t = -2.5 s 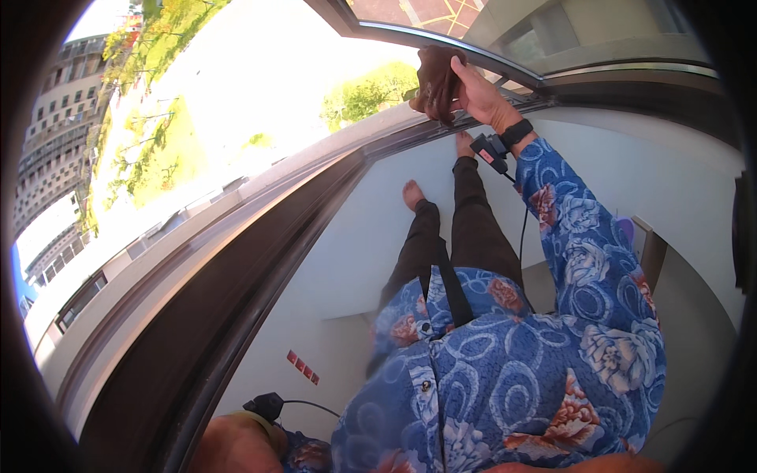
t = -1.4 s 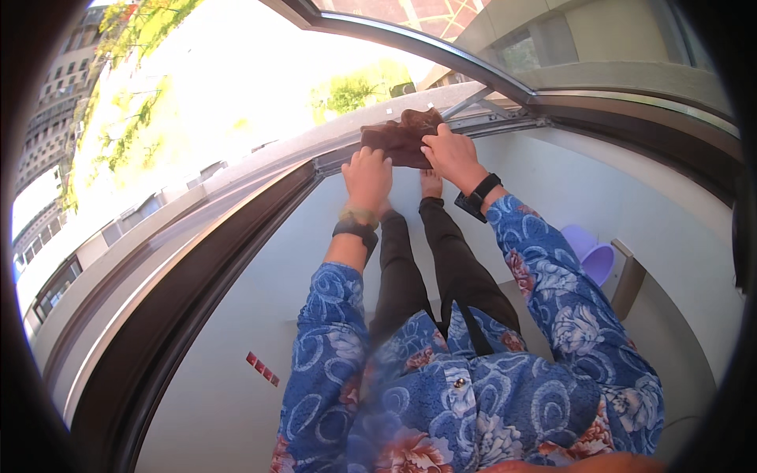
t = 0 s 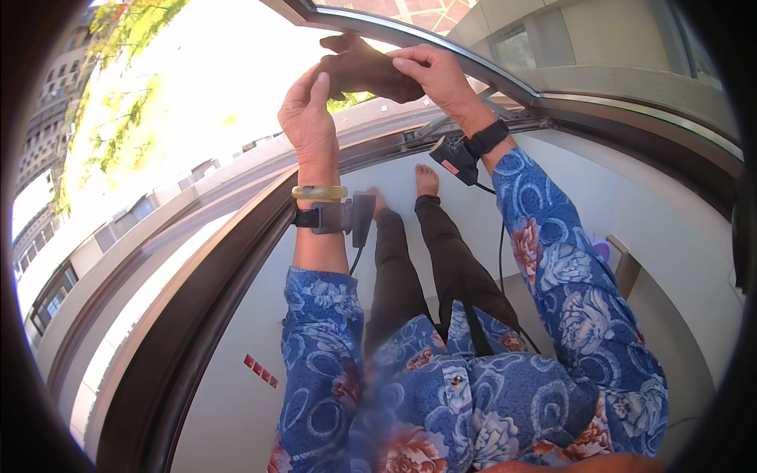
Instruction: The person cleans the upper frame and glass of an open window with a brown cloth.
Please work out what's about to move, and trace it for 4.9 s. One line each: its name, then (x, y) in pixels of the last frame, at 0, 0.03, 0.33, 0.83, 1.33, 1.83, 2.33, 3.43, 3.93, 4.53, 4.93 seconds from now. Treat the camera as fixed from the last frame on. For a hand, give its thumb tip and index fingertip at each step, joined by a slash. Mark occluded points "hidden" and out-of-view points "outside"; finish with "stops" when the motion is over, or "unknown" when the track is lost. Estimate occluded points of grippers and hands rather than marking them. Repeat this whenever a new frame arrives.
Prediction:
brown cloth: (364, 71) (360, 72) (397, 128) (387, 135) (385, 133) (384, 134) (347, 95) (381, 148) (372, 143) (352, 77) (372, 147)
left hand: (325, 80)/(323, 69) (320, 77)/(319, 64) (358, 134)/(355, 123) (385, 162)/(390, 157) (385, 158)/(390, 156) (380, 152)/(383, 154) (316, 95)/(320, 83) (367, 162)/(362, 167) (372, 159)/(369, 169) (317, 92)/(318, 82) (345, 163)/(351, 158)
right hand: (396, 67)/(390, 62) (396, 66)/(388, 59) (420, 127)/(414, 122) (410, 136)/(411, 135) (407, 143)/(408, 144) (397, 143)/(404, 142) (371, 83)/(371, 78) (403, 139)/(398, 137) (380, 148)/(377, 146) (373, 68)/(365, 59) (401, 142)/(399, 133)

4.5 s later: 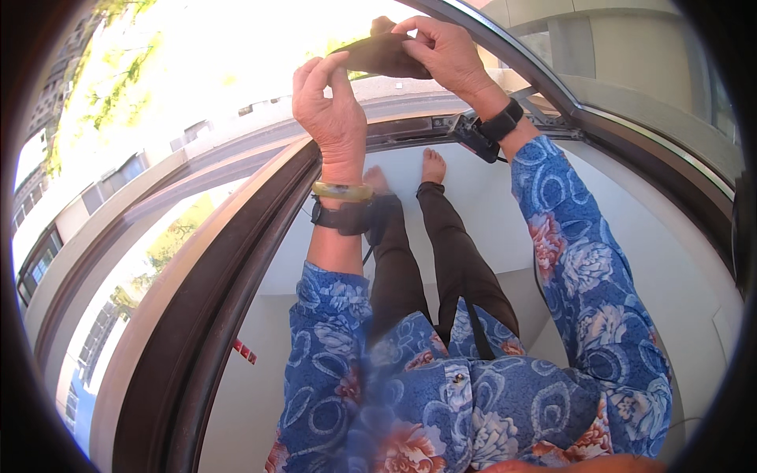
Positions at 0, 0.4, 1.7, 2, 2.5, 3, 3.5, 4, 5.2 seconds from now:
brown cloth: (380, 53) (387, 130) (380, 79) (384, 129) (375, 121) (391, 65) (368, 136) (362, 140) (351, 118)
left hand: (341, 64)/(343, 53) (356, 142)/(363, 138) (360, 86)/(361, 80) (365, 148)/(368, 141) (386, 146)/(388, 150) (366, 63)/(370, 55) (357, 148)/(359, 147) (337, 142)/(340, 128) (351, 171)/(337, 149)
right hand: (403, 48)/(396, 36) (418, 128)/(418, 119) (393, 87)/(395, 85) (413, 135)/(411, 126) (405, 132)/(406, 128) (397, 55)/(385, 58) (395, 133)/(387, 135) (388, 139)/(384, 143) (378, 136)/(372, 139)

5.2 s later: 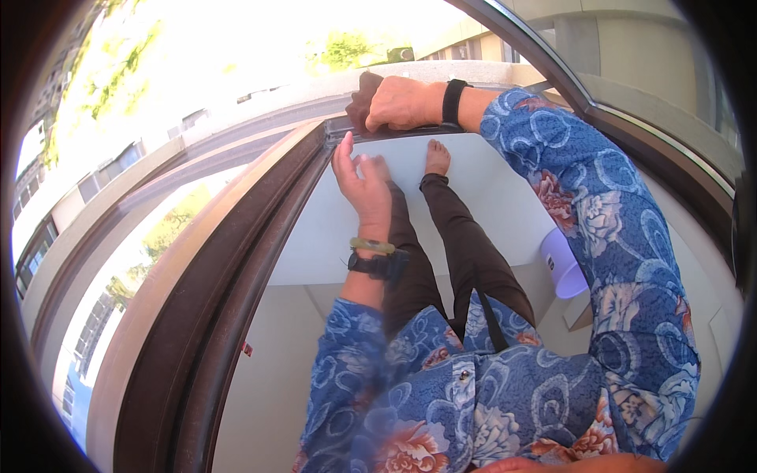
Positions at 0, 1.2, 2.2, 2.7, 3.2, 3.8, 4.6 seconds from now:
brown cloth: (363, 103) (362, 107) (454, 84) (439, 112) (451, 113) (446, 106) (444, 63)
left hand: (362, 157)/(348, 134) (358, 167)/(357, 153) (368, 178)/(368, 168) (423, 130)/(426, 125) (436, 132)/(428, 136) (456, 118)/(442, 135) (414, 69)/(401, 68)
right hand: (390, 123)/(384, 126) (386, 127)/(375, 129) (466, 81)/(456, 78) (468, 136)/(457, 130) (477, 136)/(483, 138) (463, 127)/(464, 130) (466, 53)/(463, 48)

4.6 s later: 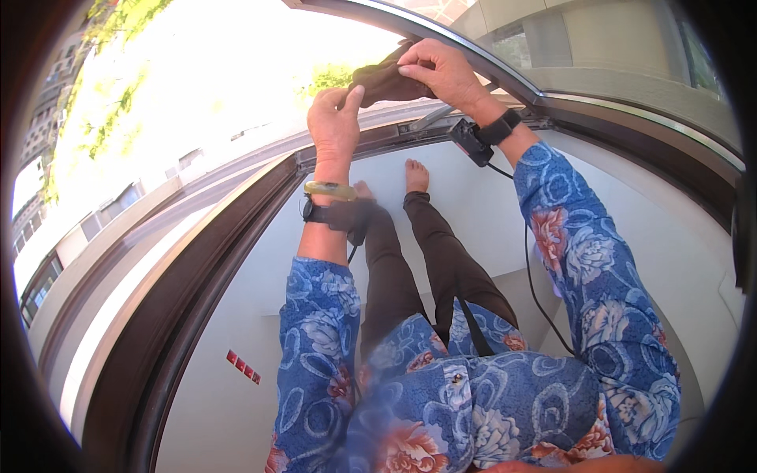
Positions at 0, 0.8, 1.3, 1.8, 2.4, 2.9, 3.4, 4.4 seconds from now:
brown cloth: (386, 80) (398, 121) (396, 137) (320, 48) (392, 128) (395, 119) (394, 122) (331, 137)
left hand: (360, 91)/(350, 93) (410, 145)/(407, 157) (383, 137)/(384, 141) (310, 73)/(299, 63) (390, 155)/(389, 150) (408, 150)/(404, 152) (405, 146)/(401, 149) (329, 163)/(326, 170)
right hand: (403, 66)/(400, 62) (406, 126)/(408, 123) (394, 106)/(385, 111) (353, 49)/(340, 42) (410, 149)/(409, 137) (424, 149)/(416, 142) (430, 146)/(417, 132) (338, 150)/(331, 148)

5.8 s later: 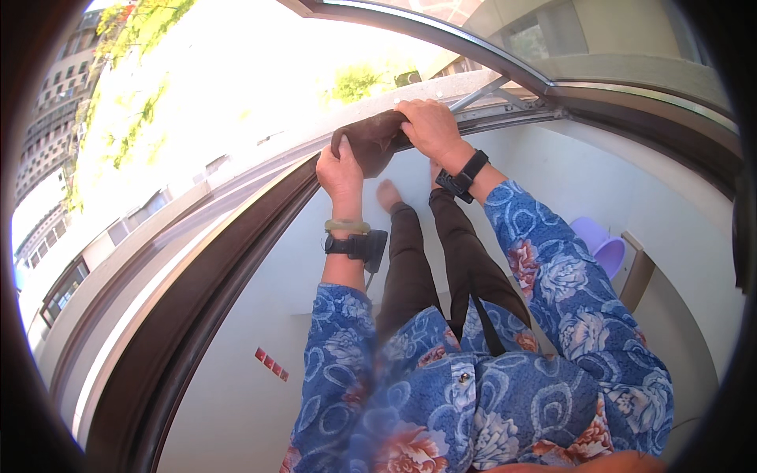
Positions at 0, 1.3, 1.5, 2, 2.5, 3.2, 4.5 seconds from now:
brown cloth: (370, 140) (367, 159) (382, 119) (432, 165) (437, 137) (353, 159) (359, 147)
left hand: (342, 137)/(346, 142) (368, 207)/(364, 184) (382, 174)/(380, 162) (463, 224)/(459, 193) (380, 281)/(344, 255) outside/(144, 446) outside/(138, 444)
right hand: (405, 123)/(402, 111) (373, 163)/(351, 159) (401, 95)/(395, 89) (435, 149)/(416, 149) (424, 141)/(403, 135) (359, 165)/(361, 162) (358, 134)/(362, 130)

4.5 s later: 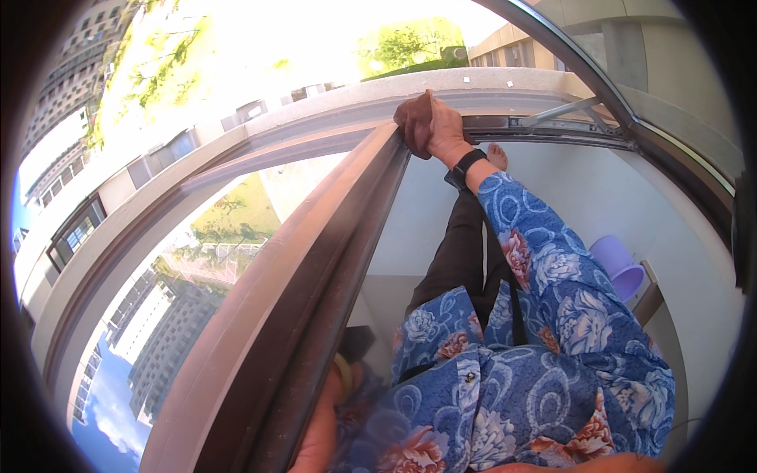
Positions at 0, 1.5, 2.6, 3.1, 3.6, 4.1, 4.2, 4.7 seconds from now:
brown cloth: (415, 123) (428, 125) (484, 133) (444, 116) (414, 125) (412, 127) (410, 129) (426, 132)
left hand: (250, 464)/(173, 430) (220, 437)/(168, 416) (359, 214)/(292, 165) (336, 249)/(267, 199) (244, 384)/(187, 344) (239, 400)/(179, 358) stops
right hand: (417, 109)/(421, 106) (418, 118)/(419, 114) (466, 131)/(468, 117) (443, 105)/(445, 103) (411, 125)/(413, 125) (411, 125)/(413, 123) (414, 125)/(416, 124) (431, 124)/(431, 124)

